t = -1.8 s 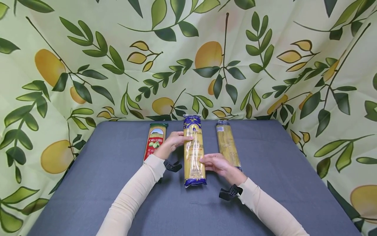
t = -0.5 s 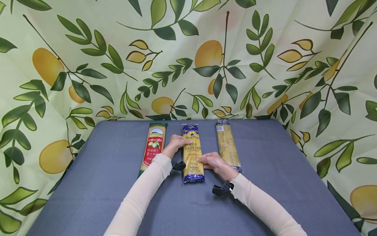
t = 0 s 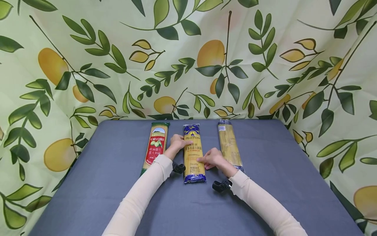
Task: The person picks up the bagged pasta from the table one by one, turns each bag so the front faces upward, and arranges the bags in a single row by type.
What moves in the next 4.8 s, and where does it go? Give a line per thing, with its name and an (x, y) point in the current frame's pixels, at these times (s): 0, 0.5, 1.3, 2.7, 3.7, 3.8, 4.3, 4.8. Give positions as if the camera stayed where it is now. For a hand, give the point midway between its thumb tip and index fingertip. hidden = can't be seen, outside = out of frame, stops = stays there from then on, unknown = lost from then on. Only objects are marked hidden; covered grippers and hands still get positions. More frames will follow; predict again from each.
clear La Sicilia spaghetti bag with navy label: (230, 146) (230, 146) (230, 146) (231, 151) (231, 155) (230, 155) (232, 154) (234, 150)
left hand: (190, 141) (189, 140) (200, 141) (216, 147) (220, 145) (220, 144) (221, 143) (226, 140)
right hand: (201, 162) (204, 162) (236, 157) (242, 169) (240, 169) (240, 168) (241, 167) (244, 163)

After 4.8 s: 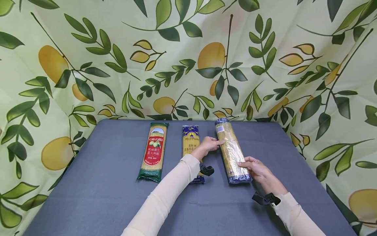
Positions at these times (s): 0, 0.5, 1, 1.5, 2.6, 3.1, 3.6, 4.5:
clear La Sicilia spaghetti bag with navy label: (232, 151) (230, 152) (228, 152) (226, 152) stops
left hand: (225, 142) (225, 139) (225, 137) (222, 137) stops
right hand: (242, 164) (241, 167) (239, 166) (235, 166) (235, 167) (234, 168) (234, 166) (232, 165)

